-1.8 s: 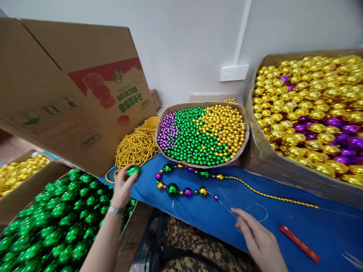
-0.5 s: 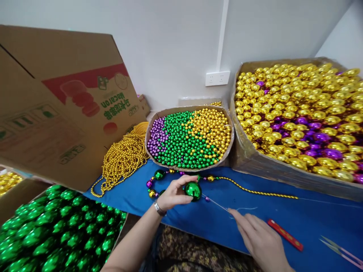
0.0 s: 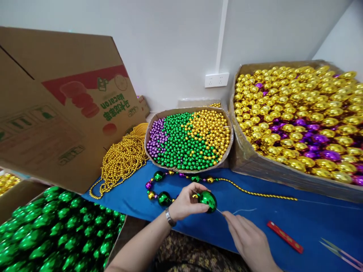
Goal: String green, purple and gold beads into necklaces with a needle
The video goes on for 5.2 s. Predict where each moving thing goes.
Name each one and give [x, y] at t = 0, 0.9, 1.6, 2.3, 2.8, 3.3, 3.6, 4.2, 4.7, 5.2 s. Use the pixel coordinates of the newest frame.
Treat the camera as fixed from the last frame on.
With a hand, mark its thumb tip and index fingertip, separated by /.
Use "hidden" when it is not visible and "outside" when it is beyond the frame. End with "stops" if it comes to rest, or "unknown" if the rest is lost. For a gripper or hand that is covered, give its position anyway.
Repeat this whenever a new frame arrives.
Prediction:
long beading needle: [219, 211] [223, 186] [237, 210] [265, 179] [251, 184] [239, 188] [233, 191] [220, 190] [216, 195] [220, 198]
large green bead: [207, 201] [233, 199] [228, 200] [248, 206] [238, 209] [230, 211] stops
small gold bead: hidden [213, 168] [221, 187] hidden hidden hidden hidden [234, 228] stops
purple oval bead: hidden hidden hidden hidden hidden hidden hidden [205, 172] [203, 172] [210, 180]
left hand: [209, 210]/[207, 190] [211, 165]/[213, 163] [221, 184]/[219, 181] [296, 152]/[291, 159] [283, 128]/[296, 125] [268, 128]/[279, 119] [208, 161]/[209, 147] [202, 168]/[205, 163] [199, 168]/[201, 166] [207, 177]/[206, 174]
right hand: [231, 221]/[222, 212] [246, 218]/[239, 209] [242, 216]/[237, 209] [257, 198]/[246, 193] unknown

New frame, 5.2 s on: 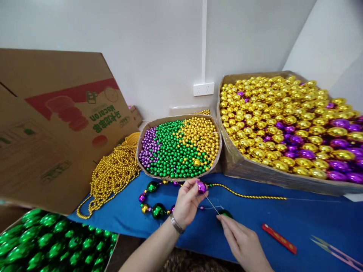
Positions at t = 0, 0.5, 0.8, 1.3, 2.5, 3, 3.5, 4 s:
long beading needle: [213, 206] [212, 204] [212, 205] [219, 201] [212, 193] [210, 186] [206, 193] [206, 192]
purple oval bead: [201, 187] [200, 188] [200, 188] [213, 192] [219, 204] [221, 203] [217, 207] [217, 208]
gold oval bead: [197, 162] [197, 162] [197, 162] [197, 162] [197, 162] [200, 166] [198, 175] [198, 175]
small green bead: hidden hidden hidden hidden [206, 184] [215, 192] [210, 197] [210, 197]
left hand: [198, 184]/[198, 181] [198, 186]/[196, 183] [197, 186]/[196, 183] [189, 170]/[190, 168] [202, 174]/[201, 169] [200, 165]/[199, 159] [196, 170]/[196, 169] [195, 171]/[196, 169]
right hand: [224, 224]/[215, 215] [224, 222]/[216, 213] [226, 223]/[216, 214] [229, 221]/[221, 211] [229, 219]/[221, 211] [230, 218]/[223, 211] [228, 222]/[219, 215] [226, 221]/[218, 218]

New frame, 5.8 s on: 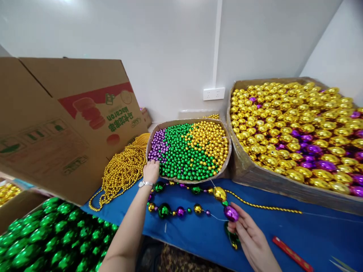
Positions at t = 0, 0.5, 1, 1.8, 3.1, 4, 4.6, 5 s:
long beading needle: [216, 187] [205, 191] [206, 192] [232, 206] outside [338, 210] [245, 196] [205, 216]
multicolored bead necklace strand: [167, 202] [167, 202] [167, 202] [167, 202] [175, 203] [179, 199] [170, 194] [170, 194]
large green bead: [229, 230] [229, 230] [229, 230] [229, 230] [214, 215] [178, 199] stops
purple oval bead: [231, 214] [226, 216] [228, 217] [240, 215] hidden [191, 208] stops
gold oval bead: [220, 194] [210, 197] [211, 197] [230, 204] hidden [205, 211] stops
small green bead: [225, 203] [218, 206] [218, 205] [235, 211] hidden [198, 210] stops
small purple bead: hidden [196, 177] [199, 180] [226, 198] hidden [214, 214] stops
left hand: [157, 165]/[161, 165] [195, 176]/[197, 173] [198, 178]/[196, 177] [226, 193]/[226, 194] [256, 243]/[246, 234] [175, 204]/[175, 193] [105, 247]/[104, 241] [172, 178]/[178, 176]
right hand: [237, 220]/[232, 204] [234, 222]/[227, 205] [236, 223]/[229, 206] [244, 219]/[238, 205] [333, 227]/[324, 223] [318, 216]/[311, 215] [250, 220]/[242, 210] [225, 240]/[216, 229]

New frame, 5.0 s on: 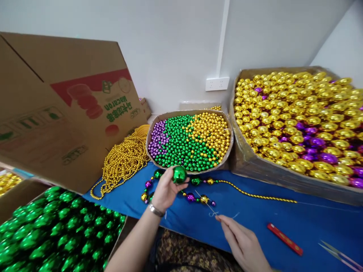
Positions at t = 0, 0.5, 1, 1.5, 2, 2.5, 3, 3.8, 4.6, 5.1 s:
long beading needle: [206, 204] [221, 198] [220, 202] [221, 203] [223, 207] [217, 189] [220, 183] [219, 188] [231, 201] [248, 197]
large green bead: [179, 175] [203, 181] [201, 180] [201, 180] [211, 192] [226, 202] [231, 198] [228, 200] [234, 206] [237, 210]
small gold bead: hidden hidden hidden hidden hidden hidden [212, 157] [215, 175] [230, 197] [241, 202]
left hand: [174, 168]/[180, 167] [196, 173]/[199, 167] [191, 171]/[208, 179] [190, 172]/[210, 181] [206, 184]/[216, 192] [208, 174]/[212, 168] [212, 158]/[213, 157] [212, 173]/[211, 173] [230, 193]/[230, 193] [247, 191]/[251, 190]
right hand: [225, 226]/[216, 217] [237, 223]/[230, 214] [240, 228]/[230, 218] [240, 227]/[230, 217] [236, 222]/[227, 214] [238, 217]/[231, 210] [243, 216]/[235, 208] [242, 219]/[234, 211] [242, 217]/[238, 217] [242, 207]/[235, 200]

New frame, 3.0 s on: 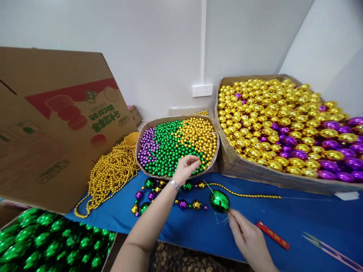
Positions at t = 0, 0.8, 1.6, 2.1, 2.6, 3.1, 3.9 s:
long beading needle: [209, 187] [208, 192] [220, 205] [234, 199] [242, 190] [298, 192] [277, 198]
large green bead: [220, 201] [217, 204] [224, 210] [226, 213] [241, 225] [235, 212] [235, 212]
small gold bead: [200, 162] [201, 180] [218, 200] [228, 205] [239, 209] [250, 215] [250, 215]
left hand: [199, 163]/[201, 161] [199, 178]/[199, 178] [218, 196]/[218, 196] [231, 194]/[235, 192] [244, 223]/[248, 209] [240, 198]/[244, 189] [309, 149]/[311, 145]
right hand: [231, 218]/[224, 211] [230, 222]/[223, 214] [231, 220]/[228, 220] [230, 209]/[224, 203] [242, 208]/[236, 202] [287, 210]/[272, 202] [277, 217]/[263, 206]

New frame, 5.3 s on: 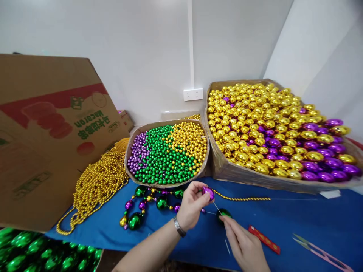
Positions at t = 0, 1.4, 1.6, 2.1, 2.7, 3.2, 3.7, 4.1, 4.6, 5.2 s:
long beading needle: [217, 209] [209, 198] [209, 197] [231, 213] hidden hidden hidden hidden hidden hidden
multicolored bead necklace strand: [153, 202] [153, 202] [153, 202] [153, 202] [159, 201] [161, 200] [161, 197] [158, 198] [158, 202] [155, 208]
purple oval bead: [208, 195] [218, 210] [218, 210] [233, 216] hidden hidden [226, 213] stops
small green bead: hidden [199, 181] [201, 182] [228, 210] hidden hidden hidden hidden hidden hidden
left hand: [210, 195]/[207, 188] [198, 178]/[197, 176] [200, 181]/[199, 179] [230, 205]/[230, 203] [249, 220]/[251, 224] [243, 211]/[242, 218] [256, 192]/[254, 199] [239, 180]/[238, 187] [258, 214]/[258, 221] [264, 206]/[257, 211]
right hand: [228, 227]/[220, 217] [226, 227]/[218, 216] [227, 227]/[219, 217] [237, 224]/[233, 218] [256, 218]/[253, 216] outside/[360, 224] [286, 198]/[287, 192] [284, 202]/[283, 203] [254, 203]/[241, 193] [313, 167]/[306, 182]

